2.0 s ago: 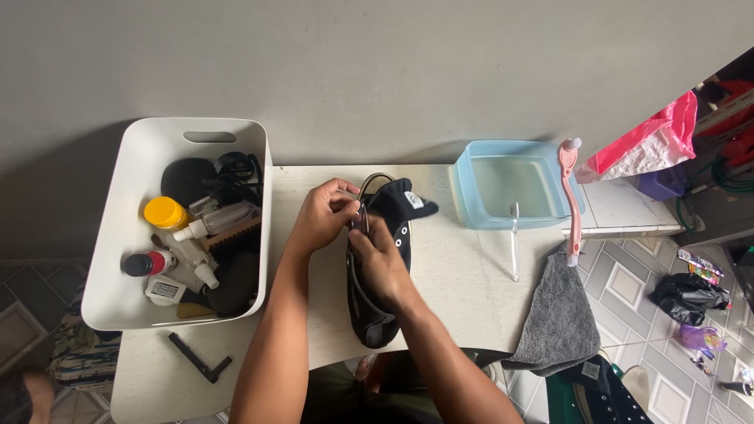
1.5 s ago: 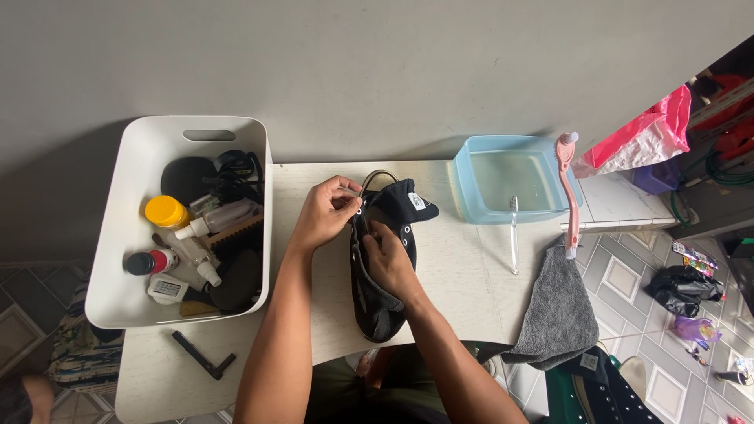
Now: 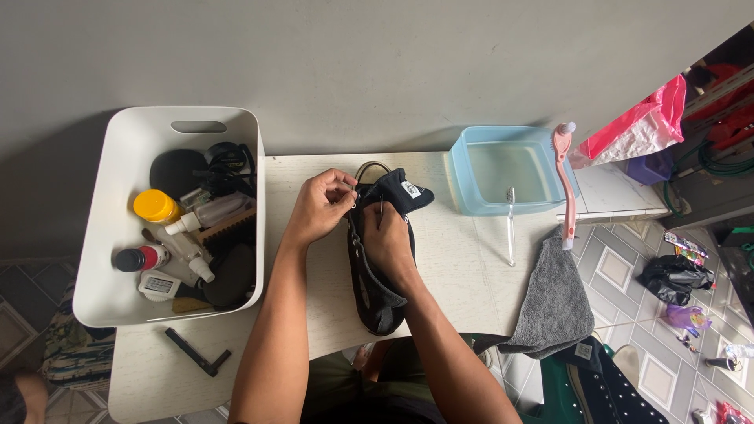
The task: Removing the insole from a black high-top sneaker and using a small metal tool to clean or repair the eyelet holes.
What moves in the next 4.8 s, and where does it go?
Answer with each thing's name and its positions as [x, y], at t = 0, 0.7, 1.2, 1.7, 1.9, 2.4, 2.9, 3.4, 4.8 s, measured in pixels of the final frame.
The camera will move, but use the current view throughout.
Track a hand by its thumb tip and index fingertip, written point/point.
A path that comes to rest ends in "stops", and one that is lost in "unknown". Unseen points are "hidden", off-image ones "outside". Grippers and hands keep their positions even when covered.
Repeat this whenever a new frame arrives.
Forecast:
right hand: [370, 212]/[369, 212] [359, 231]/[364, 228] [352, 229]/[360, 232] [362, 228]/[354, 237] [361, 233]/[355, 235] [356, 236]/[359, 236] [355, 237]/[358, 240] [354, 238]/[359, 237] [361, 227]/[360, 218]

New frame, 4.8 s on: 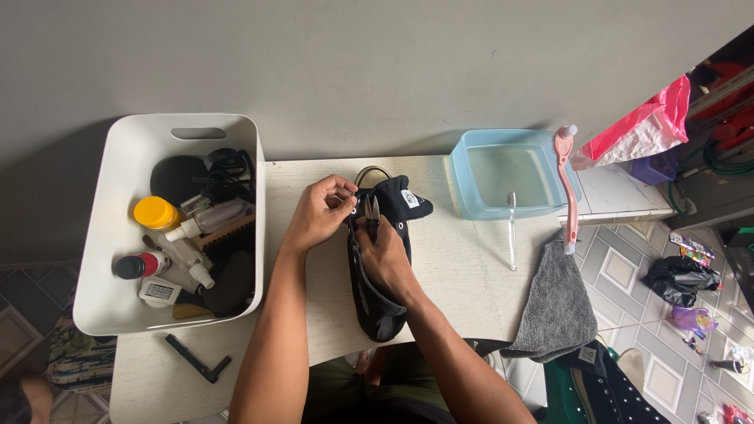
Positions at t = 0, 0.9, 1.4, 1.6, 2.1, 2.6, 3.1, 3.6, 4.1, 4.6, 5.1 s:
right hand: [360, 232]/[359, 223] [358, 239]/[362, 222] [377, 230]/[374, 233] [376, 235]/[360, 232] [360, 238]/[360, 246] [358, 234]/[354, 244] [358, 234]/[355, 244] [359, 233]/[357, 242] [379, 239]/[369, 233] [358, 222]/[361, 223] [357, 224]/[359, 223]

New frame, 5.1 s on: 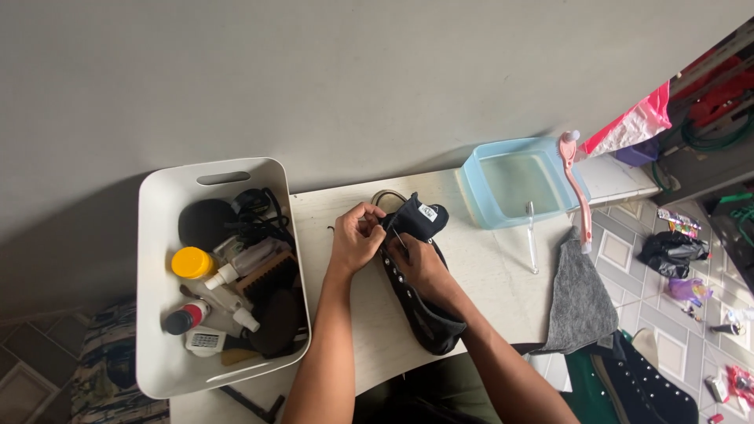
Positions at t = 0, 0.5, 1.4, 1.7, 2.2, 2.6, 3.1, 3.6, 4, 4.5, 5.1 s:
right hand: [388, 251]/[388, 249] [396, 245]/[393, 243] [394, 250]/[392, 250] [395, 250]/[393, 251] [396, 251]/[394, 249] [400, 256]/[396, 249] [410, 272]/[402, 269] [400, 270]/[399, 276] [399, 271]/[400, 284] stops

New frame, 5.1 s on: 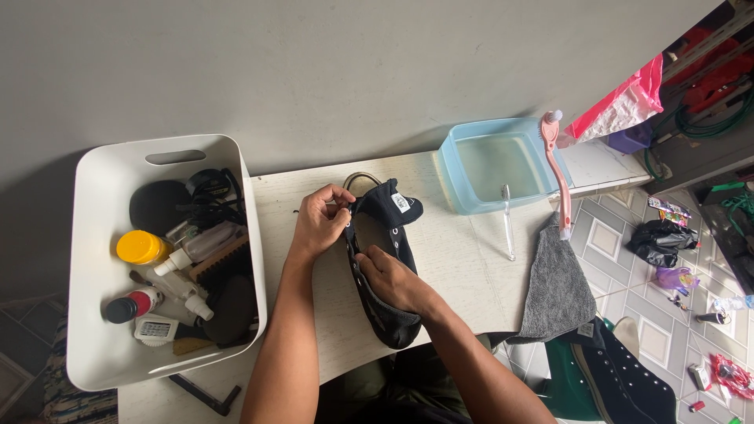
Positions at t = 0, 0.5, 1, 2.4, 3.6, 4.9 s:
right hand: [361, 255]/[362, 269] [361, 257]/[364, 266] [431, 247]/[443, 241] [382, 225]/[368, 224] [363, 243]/[366, 236] [364, 192]/[361, 174]

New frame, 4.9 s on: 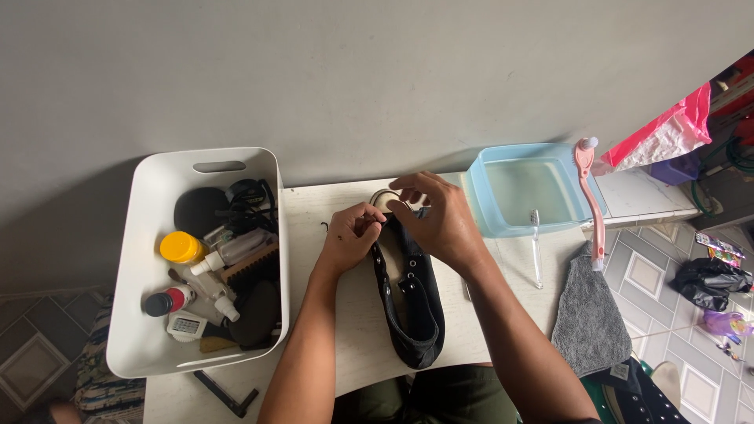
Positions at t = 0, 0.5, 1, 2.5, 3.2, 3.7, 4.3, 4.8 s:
left hand: [376, 225]/[382, 221] [393, 223]/[381, 187] [387, 231]/[389, 206] [387, 221]/[389, 206] [385, 222]/[390, 206] [387, 222]/[388, 207] [381, 229]/[392, 227] [401, 231]/[404, 221]
right hand: [392, 207]/[391, 190] [404, 257]/[417, 200] [416, 244]/[404, 250] [405, 245]/[401, 236] [394, 240]/[398, 232] [378, 228]/[353, 213] [422, 222]/[434, 186] [423, 296]/[414, 275]

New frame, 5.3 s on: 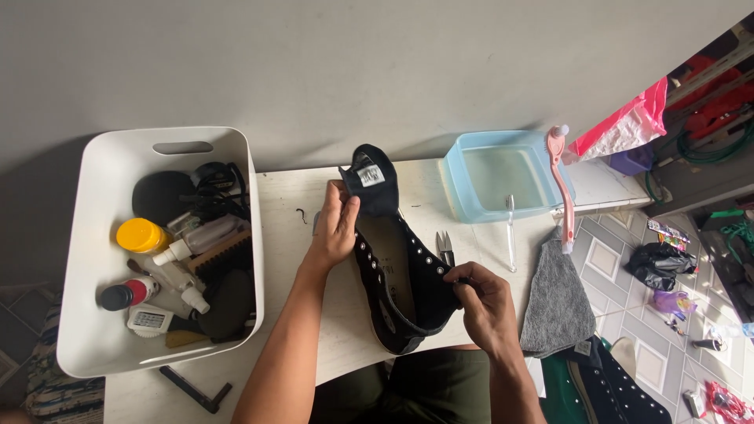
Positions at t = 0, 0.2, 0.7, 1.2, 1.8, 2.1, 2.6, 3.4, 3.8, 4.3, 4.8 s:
tan insole with green underside: [390, 261] [390, 261] [390, 261] [390, 261] [390, 261] [390, 261] [390, 261] [386, 253] [387, 248] [390, 254] [408, 309]
left hand: [354, 196]/[355, 192] [349, 192]/[349, 196] [362, 233]/[381, 194] [364, 235]/[383, 192] [363, 235]/[386, 194] [363, 237]/[385, 195] [362, 235]/[385, 196] [360, 234]/[384, 194] [363, 236]/[387, 193] [365, 238]/[391, 197] [385, 236]/[393, 199]
right hand: [462, 290]/[445, 286] [458, 291]/[443, 289] [445, 295]/[429, 281] [405, 303]/[417, 314] [397, 294]/[404, 303] [393, 284]/[403, 294] [397, 284]/[405, 295] [391, 289]/[385, 282] [398, 288]/[395, 278] [413, 285]/[396, 273] [440, 297]/[405, 263]

